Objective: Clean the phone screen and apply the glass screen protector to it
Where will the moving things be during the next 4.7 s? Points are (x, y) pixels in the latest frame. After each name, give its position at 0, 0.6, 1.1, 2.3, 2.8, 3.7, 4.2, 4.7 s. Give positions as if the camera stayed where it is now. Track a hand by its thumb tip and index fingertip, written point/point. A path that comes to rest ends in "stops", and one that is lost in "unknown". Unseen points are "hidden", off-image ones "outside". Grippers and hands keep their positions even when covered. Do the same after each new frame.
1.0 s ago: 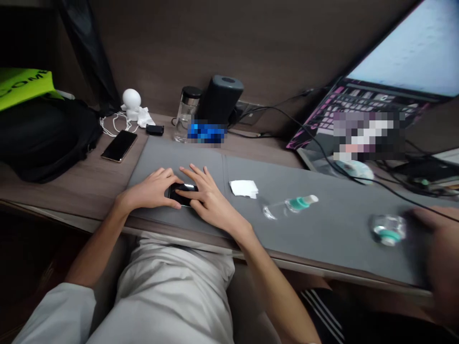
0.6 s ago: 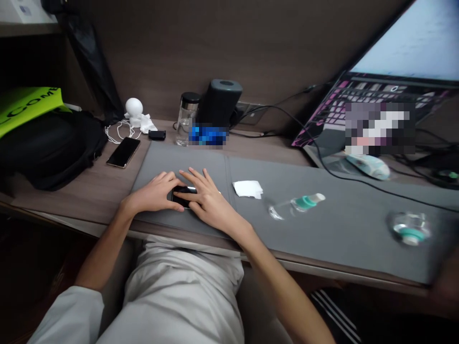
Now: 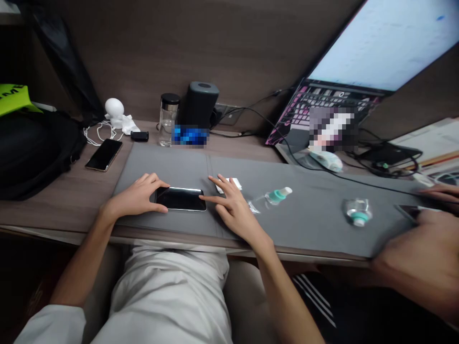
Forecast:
white cleaning wipe: (230, 184) (227, 183) (204, 197) (201, 195) (197, 192) (188, 204) (180, 204) (170, 198)
left hand: (169, 210)/(169, 189) (171, 207)/(170, 186) (171, 207)/(170, 186) (172, 210)/(172, 189) (171, 210)/(172, 189) (171, 210)/(171, 189) (169, 208)/(171, 189) (158, 204)/(167, 179)
right hand: (219, 202)/(200, 198) (224, 190)/(218, 187) (205, 206)/(198, 201) (194, 210)/(190, 197) (192, 203)/(187, 193) (180, 217)/(177, 205) (172, 218)/(169, 209) (162, 214)/(159, 201)

